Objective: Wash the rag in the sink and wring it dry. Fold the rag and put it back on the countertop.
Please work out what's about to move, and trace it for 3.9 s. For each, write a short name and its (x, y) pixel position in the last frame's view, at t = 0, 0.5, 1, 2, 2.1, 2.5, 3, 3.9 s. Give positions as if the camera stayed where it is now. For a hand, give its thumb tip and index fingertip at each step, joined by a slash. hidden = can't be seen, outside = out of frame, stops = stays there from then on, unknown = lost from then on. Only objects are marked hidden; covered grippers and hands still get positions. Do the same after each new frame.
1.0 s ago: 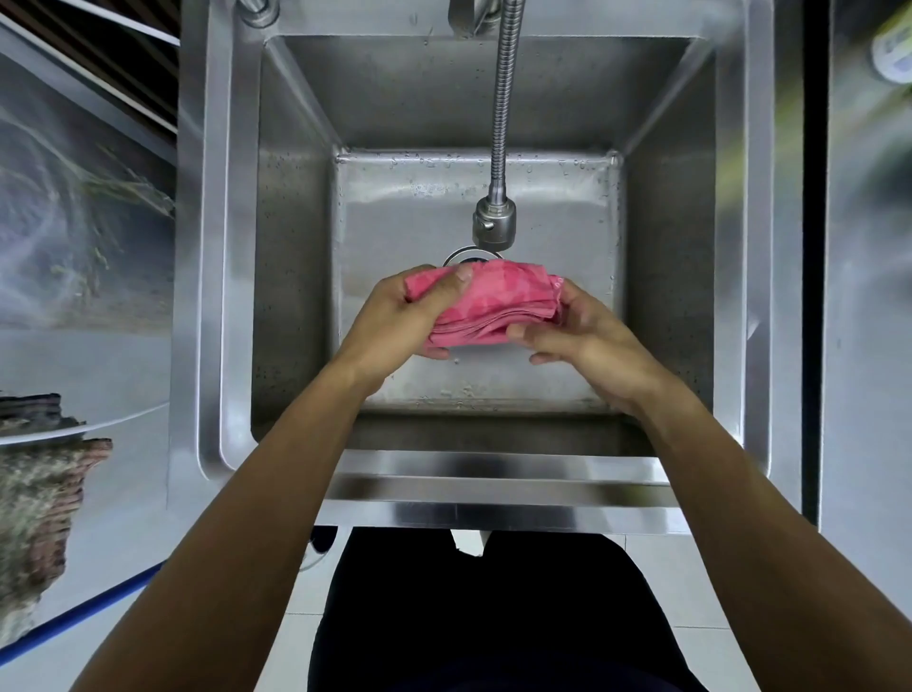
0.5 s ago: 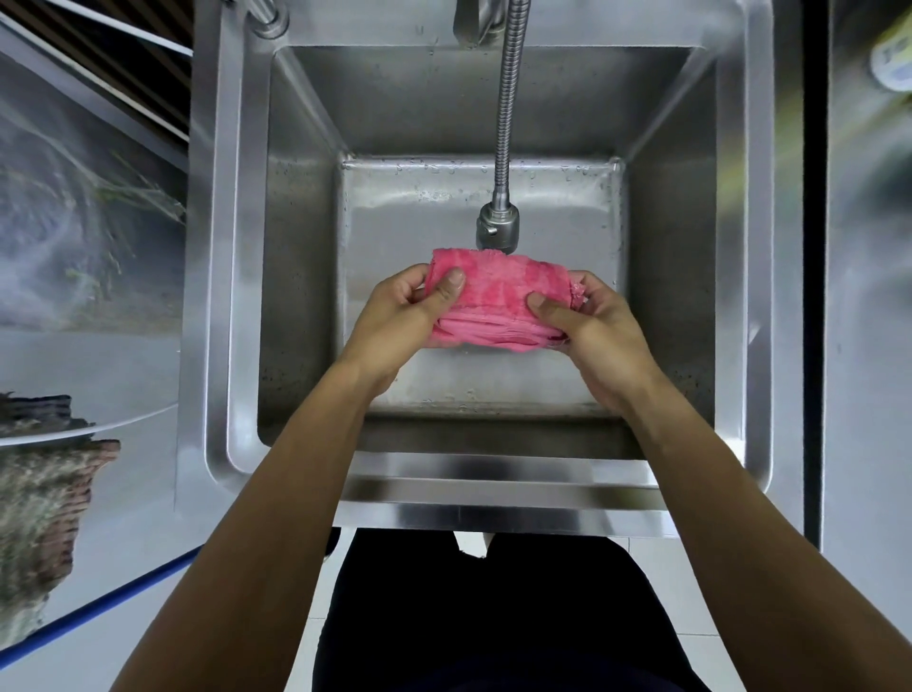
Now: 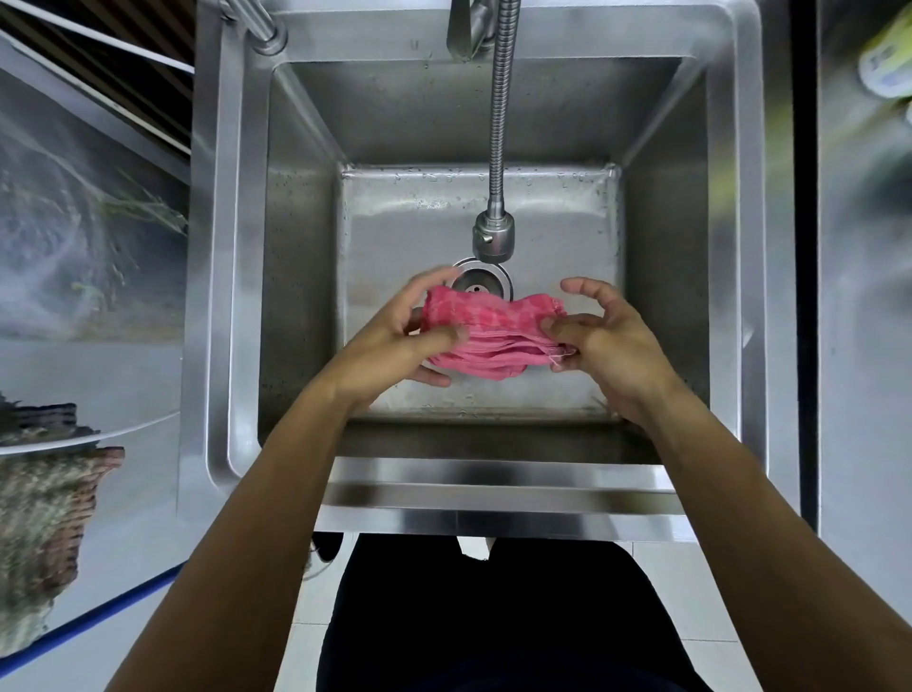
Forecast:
pink rag: (493, 332) (492, 294) (589, 357) outside outside outside outside outside
left hand: (459, 343)/(466, 278) (453, 265)/(470, 268) (565, 279)/(579, 233) outside outside (880, 586)/outside outside outside
right hand: (543, 325)/(552, 294) (532, 288)/(548, 287) (693, 306)/(704, 299) outside outside outside/(899, 645) outside outside

